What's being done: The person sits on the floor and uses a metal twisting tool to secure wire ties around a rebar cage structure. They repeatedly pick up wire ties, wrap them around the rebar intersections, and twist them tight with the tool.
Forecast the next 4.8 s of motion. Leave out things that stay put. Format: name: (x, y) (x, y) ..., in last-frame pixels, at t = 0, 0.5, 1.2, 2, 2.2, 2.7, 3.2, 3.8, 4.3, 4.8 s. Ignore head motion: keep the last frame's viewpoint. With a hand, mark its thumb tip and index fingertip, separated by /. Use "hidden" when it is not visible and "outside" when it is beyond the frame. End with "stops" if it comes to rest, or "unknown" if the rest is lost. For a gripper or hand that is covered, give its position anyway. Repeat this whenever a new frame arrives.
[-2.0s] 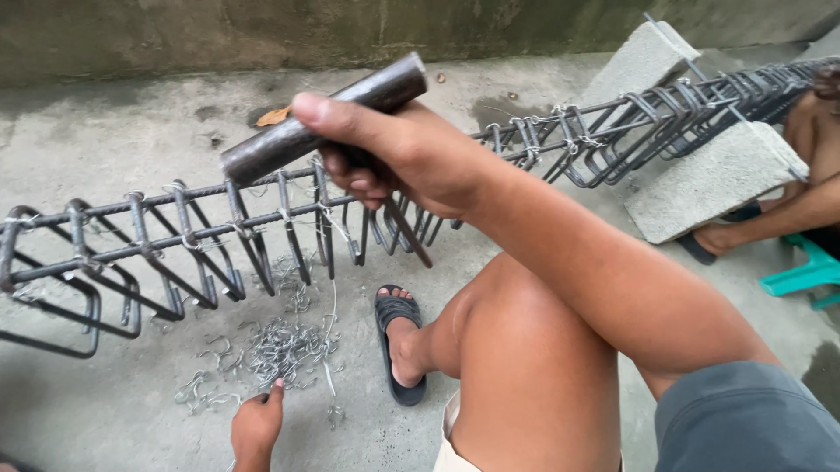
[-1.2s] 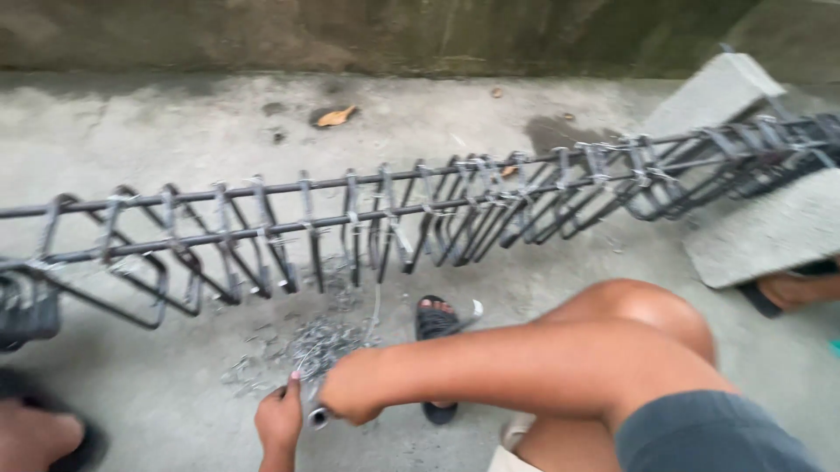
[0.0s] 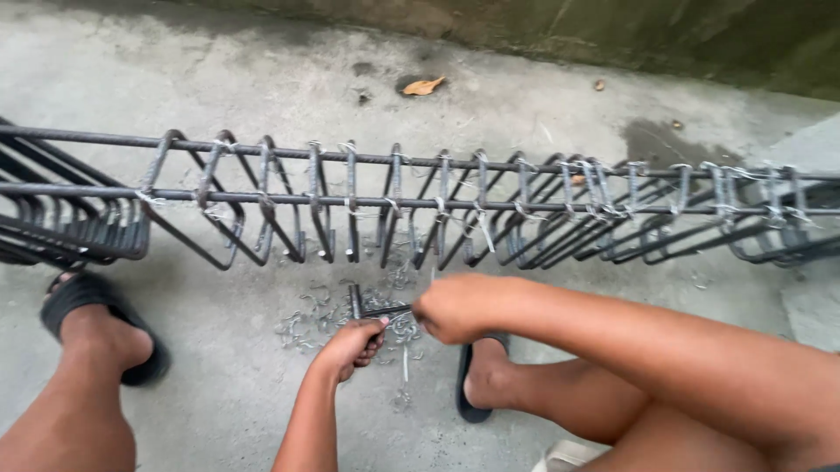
thin silver wire tie: (395, 317) (456, 207) (339, 164) (333, 219) (348, 214) (356, 206) (320, 187) (323, 214) (336, 218) (335, 234)
left hand: (383, 319)/(377, 339) (448, 207)/(438, 234) (334, 154)/(326, 210) (278, 165)/(261, 221) (326, 180)/(313, 235) (338, 200)/(312, 263) (305, 156)/(287, 210) (335, 197)/(318, 216) (322, 205)/(315, 191) (318, 209)/(306, 204)
right hand: (429, 326)/(438, 323) (465, 224)/(446, 205) (338, 134)/(301, 153) (342, 204)/(333, 243) (359, 196)/(369, 229) (376, 199)/(424, 229) (328, 182)/(343, 226) (347, 219)/(339, 238) (357, 216)/(357, 228) (357, 238)/(354, 248)

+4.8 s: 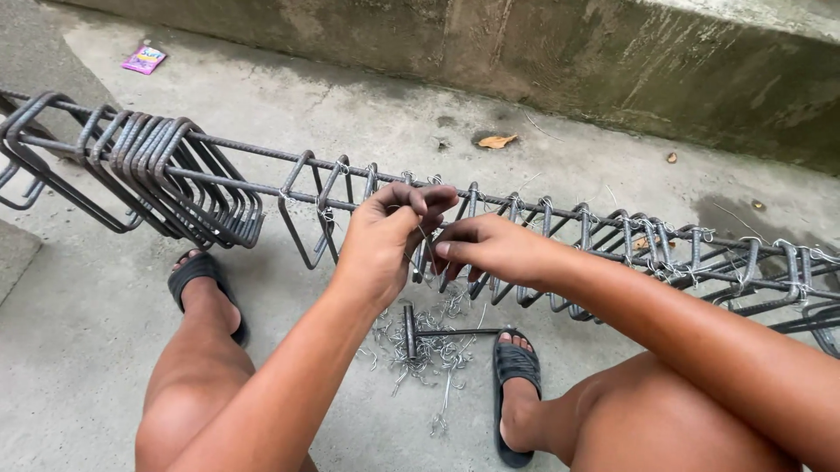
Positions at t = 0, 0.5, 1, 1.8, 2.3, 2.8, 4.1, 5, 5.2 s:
thin silver wire tie: (428, 241) (422, 251) (455, 253) (462, 273) (463, 278) (465, 280) (456, 270) (430, 286) (441, 291)
left hand: (421, 218)/(416, 212) (421, 209)/(405, 208) (424, 250)/(452, 235) (451, 279)/(449, 273) (455, 291)/(442, 288) (457, 297)/(443, 293) (452, 278)/(436, 288) (416, 280)/(425, 313) (423, 291)/(436, 315)
right hand: (442, 249)/(436, 257) (435, 255)/(421, 275) (471, 254)/(473, 276) (477, 276)/(477, 295) (480, 283)/(484, 301) (478, 281)/(486, 294) (481, 263)/(484, 262) (480, 265)/(467, 264) (487, 269)/(465, 270)

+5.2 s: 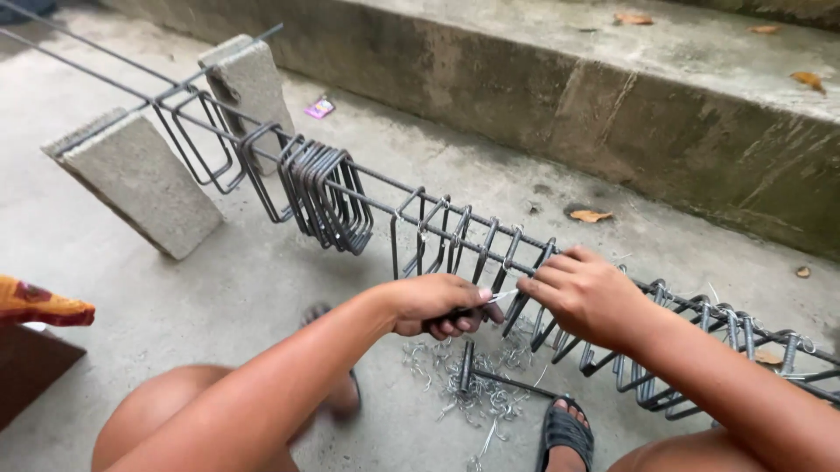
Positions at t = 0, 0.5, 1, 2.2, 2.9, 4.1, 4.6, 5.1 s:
thin silver wire tie: (503, 295) (533, 283) (523, 282) (527, 266) (523, 252) (529, 246) (528, 254) (527, 260)
left hand: (488, 290)/(494, 315) (517, 285)/(506, 291) (508, 274)/(496, 285) (490, 271)/(492, 278) (500, 254)/(494, 257) (514, 249)/(512, 257) (507, 266)/(499, 274) (517, 265)/(504, 263)
right hand: (544, 285)/(526, 285) (566, 283)/(554, 287) (553, 291)/(543, 292) (543, 274)/(543, 277) (546, 263)/(558, 272) (543, 243)/(550, 257) (547, 262)/(550, 266) (543, 268)/(550, 273)

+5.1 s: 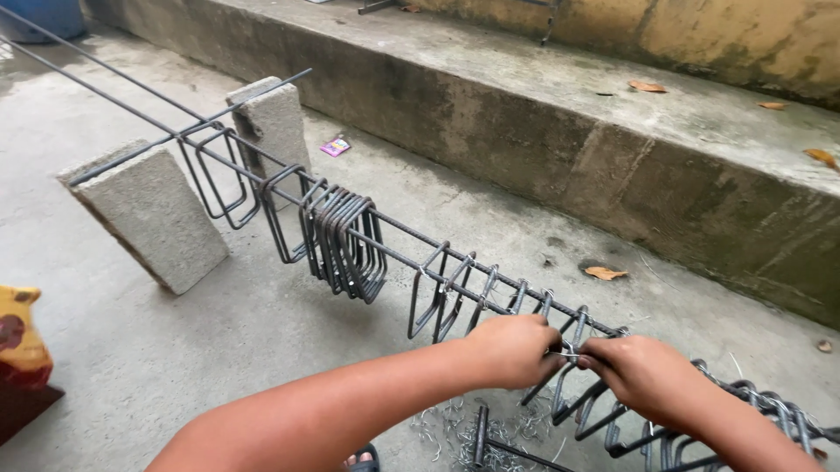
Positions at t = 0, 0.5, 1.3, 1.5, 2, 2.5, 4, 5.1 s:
thin silver wire tie: (568, 354) (569, 346) (572, 348) (575, 354) (579, 353) (589, 346) (581, 359) (483, 281)
left hand: (560, 363)/(542, 355) (557, 355)/(548, 353) (570, 335)/(558, 336) (575, 342)/(566, 345) (581, 348)/(560, 351) (592, 342)/(580, 354) (561, 364)/(562, 364) (477, 284)/(475, 275)
right hand: (587, 364)/(594, 369) (579, 353)/(578, 336) (583, 359)/(565, 371) (577, 369)/(575, 380) (567, 375)/(573, 391) (573, 357)/(581, 377) (581, 369)/(571, 389) (573, 461)/(584, 449)

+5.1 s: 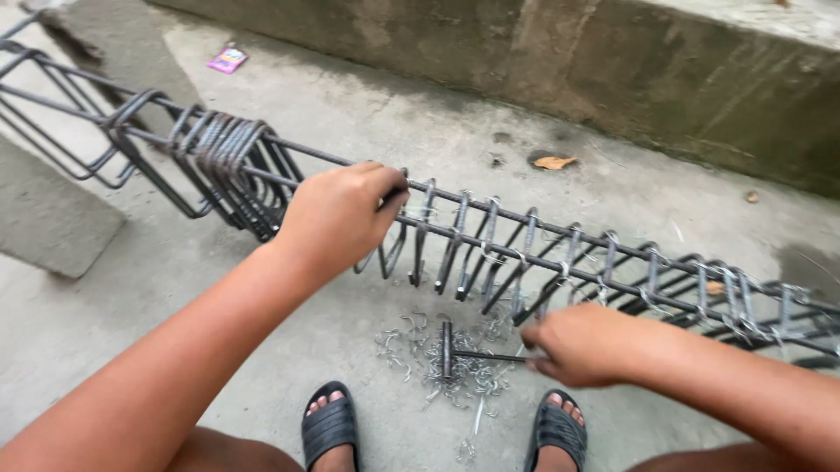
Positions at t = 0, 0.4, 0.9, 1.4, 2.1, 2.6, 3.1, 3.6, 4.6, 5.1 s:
metal T-handle twisting tool: (479, 355) (479, 355) (483, 352) (467, 356) (450, 359) (439, 366) (441, 350) (474, 364) (438, 256) (431, 262)
thin silver wire tie: (409, 194) (363, 172) (360, 173) (357, 169) hidden hidden hidden hidden hidden hidden
left hand: (402, 199)/(400, 188) (356, 178)/(353, 170) (355, 178)/(351, 172) (349, 173)/(349, 171) (334, 158)/(335, 156) (344, 140)/(346, 143) (356, 148)/(356, 157) (354, 156)/(357, 163) stops
right hand: (531, 360)/(541, 346) (437, 360)/(453, 349) (448, 360)/(460, 358) (466, 365)/(475, 361) (461, 365)/(463, 365) (451, 387)/(455, 384) (467, 387)/(461, 381) (520, 390)/(515, 369) (490, 279)/(473, 259) (482, 281)/(465, 264)

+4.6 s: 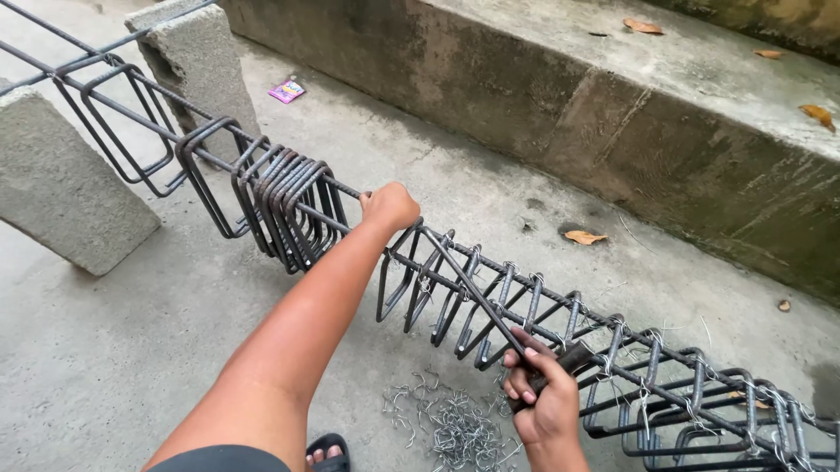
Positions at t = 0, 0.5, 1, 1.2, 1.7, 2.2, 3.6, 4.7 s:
metal T-handle twisting tool: (512, 341) (500, 342) (533, 317) (540, 290) (537, 273) (537, 254) (538, 288) (505, 310)
left hand: (402, 208)/(402, 215) (401, 208)/(403, 215) (403, 210)/(404, 220) (410, 208)/(411, 219) (414, 209)/(414, 212) (415, 209)/(413, 210) (405, 212)/(416, 211) (429, 222)/(418, 215)
right hand: (530, 355)/(513, 331) (519, 354)/(502, 333) (541, 322)/(528, 302) (551, 296)/(536, 279) (554, 274)/(538, 262) (558, 244)/(547, 234) (563, 288)/(564, 283) (521, 322)/(592, 301)

